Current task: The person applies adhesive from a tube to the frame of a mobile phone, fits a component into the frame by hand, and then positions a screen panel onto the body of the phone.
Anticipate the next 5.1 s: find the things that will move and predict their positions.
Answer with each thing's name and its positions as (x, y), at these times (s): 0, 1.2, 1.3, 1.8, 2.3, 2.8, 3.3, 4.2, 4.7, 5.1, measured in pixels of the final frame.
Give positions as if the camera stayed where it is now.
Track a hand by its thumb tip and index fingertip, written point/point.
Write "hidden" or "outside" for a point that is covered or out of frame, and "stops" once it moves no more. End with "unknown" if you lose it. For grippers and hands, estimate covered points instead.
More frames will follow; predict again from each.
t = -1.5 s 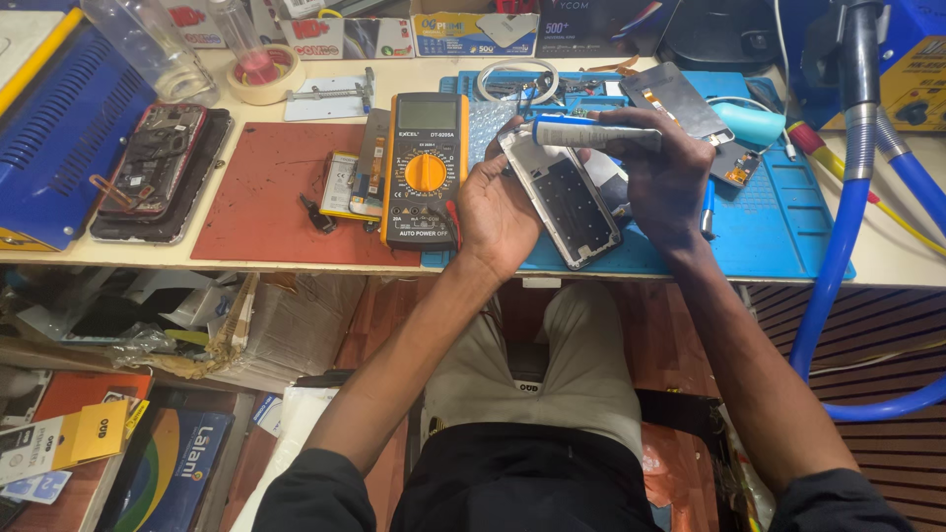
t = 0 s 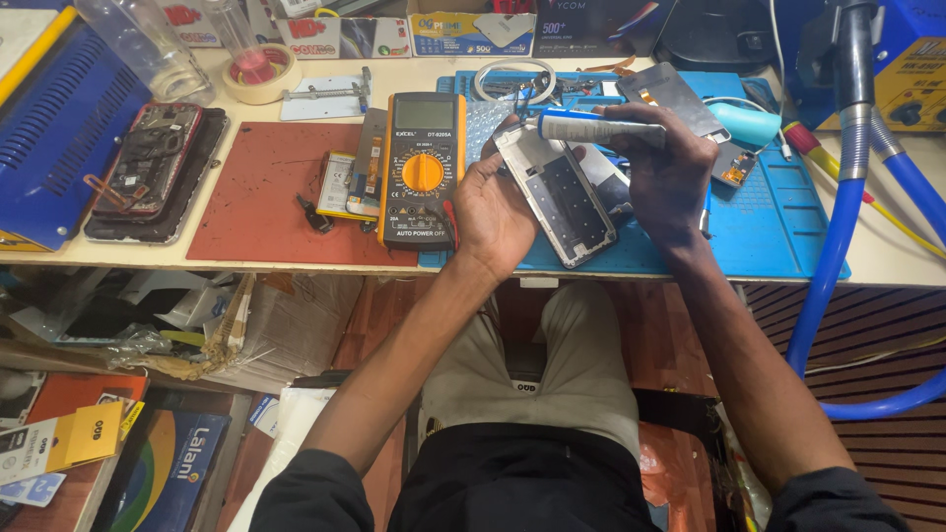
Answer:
silver phone frame: (556, 194) (554, 190) (553, 190) (550, 189) (548, 188) (547, 186) (543, 183) (578, 180) (543, 162) (548, 152)
white and blue glue tube: (596, 132) (607, 126) (607, 125) (609, 124) (610, 125) (607, 124) (609, 124) (664, 88) (591, 132) (566, 156)
right hand: (613, 132)/(610, 109) (618, 128)/(619, 104) (618, 127)/(618, 103) (619, 125)/(623, 100) (621, 123)/(624, 100) (618, 125)/(621, 103) (622, 125)/(623, 101) (691, 97)/(681, 79) (610, 132)/(603, 113) (586, 157)/(577, 134)

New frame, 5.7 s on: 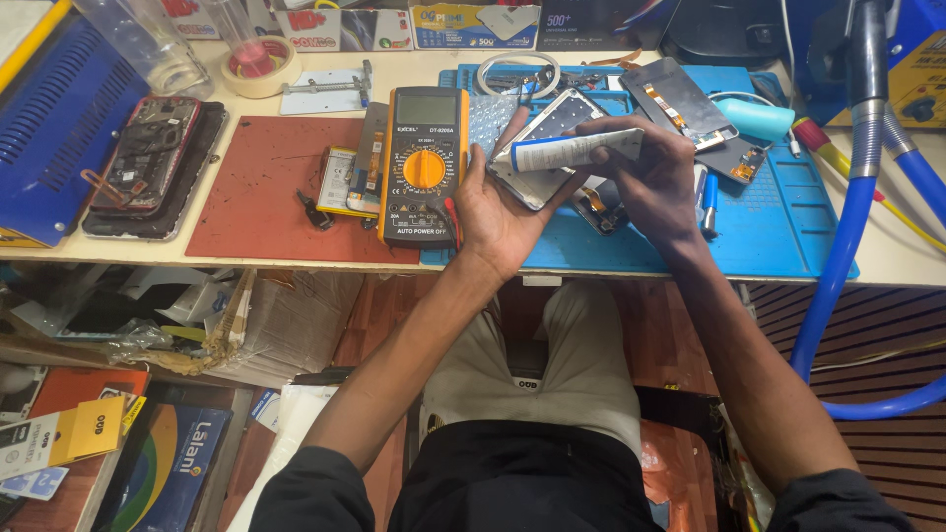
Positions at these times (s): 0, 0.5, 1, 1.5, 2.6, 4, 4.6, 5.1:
white and blue glue tube: (572, 151) (573, 150) (572, 151) (578, 149) (592, 139) (594, 137) stops
right hand: (592, 154)/(583, 129) (596, 151)/(587, 126) (596, 156)/(583, 129) (597, 148)/(588, 126) (611, 141)/(600, 116) stops

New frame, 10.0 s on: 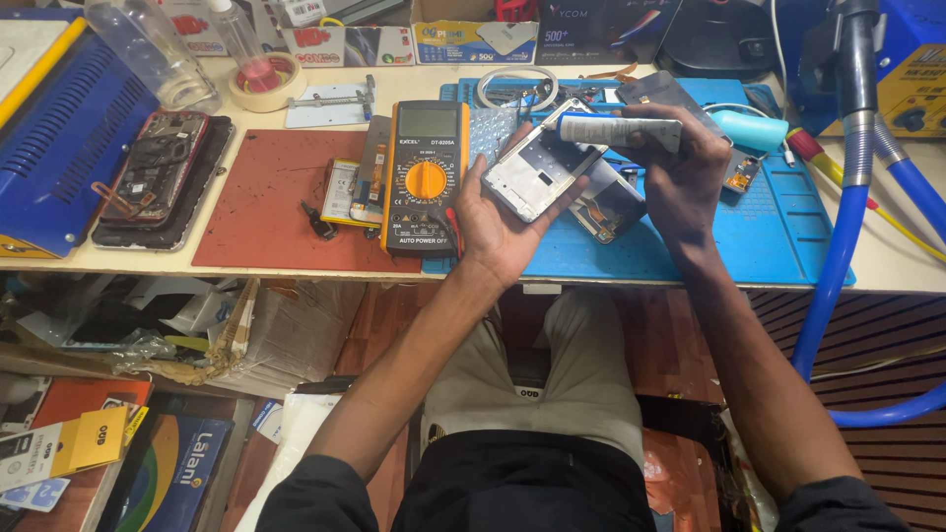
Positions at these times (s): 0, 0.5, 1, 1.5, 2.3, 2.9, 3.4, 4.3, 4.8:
silver phone frame: (545, 160) (546, 160) (549, 159) (549, 161) (551, 161) (551, 161) (552, 161) (562, 157) (575, 167)
white and blue glue tube: (616, 132) (620, 129) (627, 124) (632, 121) (642, 118) (651, 116) (653, 115) (657, 131) (640, 157)
left hand: (481, 155)/(528, 126) (479, 154)/(526, 124) (482, 155)/(530, 124) (480, 155)/(529, 124) (482, 156)/(530, 124) (482, 155)/(531, 123) (482, 154)/(531, 123) (481, 140)/(543, 125) (592, 174)/(560, 140)
right hand: (632, 135)/(625, 110) (631, 126)/(630, 105) (642, 123)/(640, 104) (649, 123)/(647, 99) (658, 116)/(659, 94) (668, 110)/(668, 91) (670, 110)/(667, 90) (648, 125)/(674, 123) (637, 134)/(652, 131)

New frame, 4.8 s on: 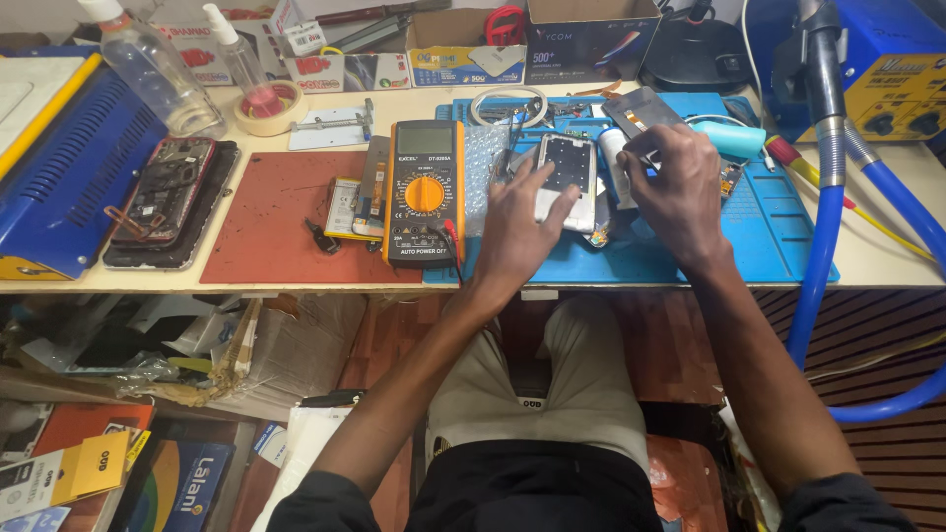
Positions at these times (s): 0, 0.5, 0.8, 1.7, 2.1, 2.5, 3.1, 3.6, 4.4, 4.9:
white and blue glue tube: (619, 166) (601, 160) stops
thin white tape roll: (508, 108) (508, 108) (510, 110) (536, 71) (516, 99) (560, 149) (572, 163) (560, 168) (582, 186) (584, 185)
left hand: (581, 187)/(551, 157) (568, 190)/(553, 185) (569, 193)/(555, 184) (549, 178)/(521, 137) (527, 160)/(468, 109) (531, 162)/(522, 125) (532, 164)/(533, 145) (531, 162)/(535, 145) (553, 178)/(555, 165) (547, 172)/(560, 152)
right hand: (621, 150)/(635, 147) (562, 114)/(556, 111) (543, 102)/(551, 84) (576, 59)/(584, 55) (562, 108)/(570, 95) (601, 148)/(599, 133) (563, 175)/(583, 137) (551, 199)/(556, 184) (593, 150)/(583, 131) (585, 154)/(586, 139)

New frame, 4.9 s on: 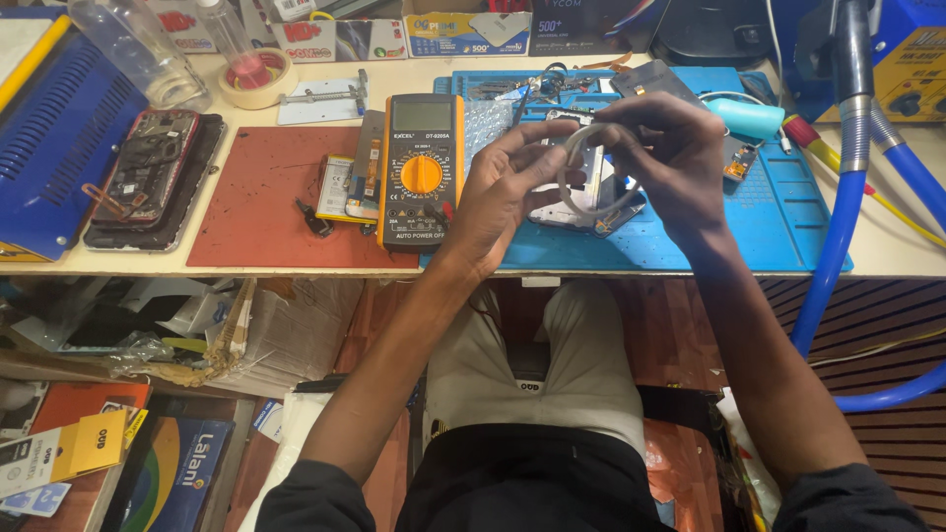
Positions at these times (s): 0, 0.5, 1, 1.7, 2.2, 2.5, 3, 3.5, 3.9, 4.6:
thin white tape roll: (603, 171) (604, 151) (577, 143) (619, 150) (617, 155) (587, 162) (605, 159) (600, 160) (624, 155) (625, 157)
left hand: (560, 154)/(573, 131) (577, 169)/(568, 117) (564, 171)/(546, 104) (583, 164)/(586, 140) (579, 169)/(587, 151) (552, 178)/(560, 157) (540, 198)/(535, 171) (521, 204)/(536, 195) (528, 207)/(534, 205) (554, 216)/(560, 210)
right hand: (601, 134)/(603, 116) (612, 114)/(631, 76) (598, 151)/(605, 143) (602, 150)/(608, 136) (607, 175)/(588, 165) (583, 192)/(565, 183) (577, 202)/(567, 199) (576, 206)/(562, 201) (604, 202)/(581, 197) (608, 209)/(588, 203)

